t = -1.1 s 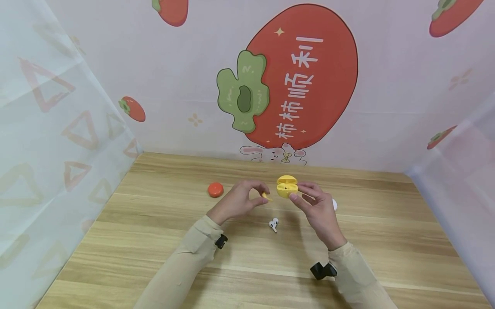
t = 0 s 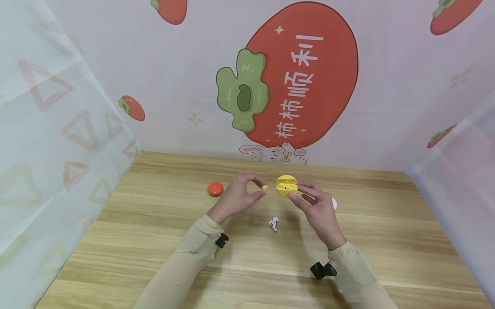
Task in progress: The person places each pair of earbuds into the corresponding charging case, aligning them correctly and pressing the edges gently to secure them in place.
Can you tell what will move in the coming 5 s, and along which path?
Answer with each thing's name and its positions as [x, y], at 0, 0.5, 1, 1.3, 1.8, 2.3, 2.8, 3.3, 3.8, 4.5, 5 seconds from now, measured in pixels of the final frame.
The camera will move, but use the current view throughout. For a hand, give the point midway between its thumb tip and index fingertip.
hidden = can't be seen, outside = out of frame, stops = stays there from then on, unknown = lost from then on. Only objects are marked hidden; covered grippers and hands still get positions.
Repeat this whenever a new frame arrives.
yellow earbud: [265, 188] [262, 183] [263, 182] [263, 181] [265, 181] [270, 173] [280, 180] [284, 182] [285, 186] hidden hidden
left hand: [266, 191] [263, 185] [264, 184] [264, 184] [265, 183] [272, 174] [282, 181] [284, 185] [285, 188] [285, 190] [273, 173]

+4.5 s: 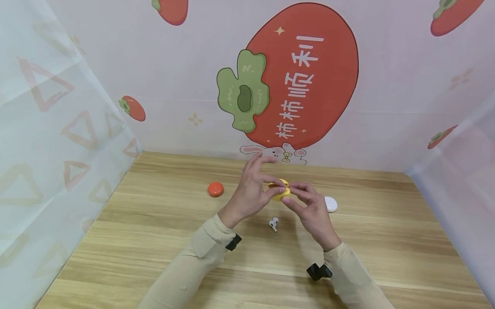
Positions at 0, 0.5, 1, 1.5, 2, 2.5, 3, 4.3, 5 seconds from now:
yellow charging case: [282, 191] [281, 189] [281, 190] [278, 191] [279, 191] [281, 190] [284, 189] [261, 187] [243, 189]
left hand: [285, 190] [274, 174] [273, 178] [275, 184] [275, 186] [277, 188] [280, 189] [262, 188] [242, 191]
right hand: [285, 195] [287, 194] [287, 194] [284, 195] [284, 194] [285, 194] [289, 192] [290, 193] [308, 202]

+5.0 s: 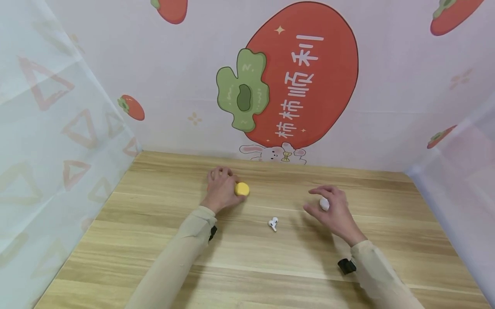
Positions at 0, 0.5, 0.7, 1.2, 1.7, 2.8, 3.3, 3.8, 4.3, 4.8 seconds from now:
white charging case: [325, 204] [328, 204] [328, 203] [328, 203] [328, 203] [328, 204] [325, 197] [303, 194] [291, 198] [287, 200]
left hand: [242, 191] [238, 191] [237, 192] [238, 191] [236, 190] [259, 189] [269, 192] [279, 192] [282, 197] [282, 201]
right hand: [308, 201] [315, 202] [317, 202] [316, 202] [322, 201] [328, 206] [326, 200] [304, 198] [290, 202] [286, 204]

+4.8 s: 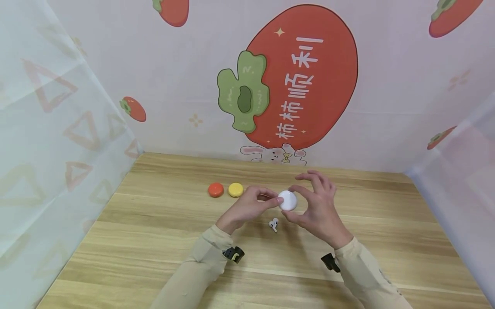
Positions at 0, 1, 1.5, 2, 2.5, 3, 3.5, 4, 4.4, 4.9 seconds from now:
white charging case: [287, 200] [286, 200] [286, 201] [284, 201] [283, 202] [281, 197] [280, 188] [283, 189] [283, 190] [280, 192]
left hand: [283, 202] [281, 200] [282, 202] [282, 204] [280, 204] [277, 199] [275, 191] [278, 193] stops

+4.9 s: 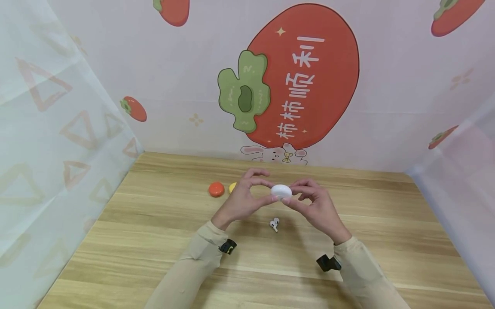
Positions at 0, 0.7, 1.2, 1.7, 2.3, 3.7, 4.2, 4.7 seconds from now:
white charging case: [281, 192] [279, 190] [281, 190] [281, 192] [280, 190] [291, 182] stops
left hand: [278, 195] [276, 192] [277, 194] [278, 189] [277, 184] [272, 225] [274, 228] [276, 228]
right hand: [285, 198] [283, 196] [284, 196] [284, 197] [284, 197] [295, 187] stops

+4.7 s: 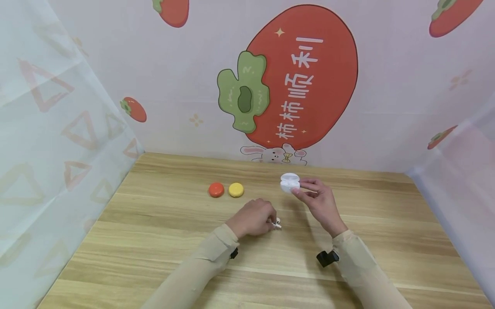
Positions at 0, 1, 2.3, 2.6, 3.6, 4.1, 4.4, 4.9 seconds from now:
white earbud: [276, 226] [269, 202] [265, 190] [265, 184] [280, 182] [284, 183] stops
left hand: [275, 228] [271, 205] [267, 191] [268, 183] [284, 180] [288, 183] stops
right hand: [294, 187] [294, 188] [295, 189] [293, 191] [286, 192] stops

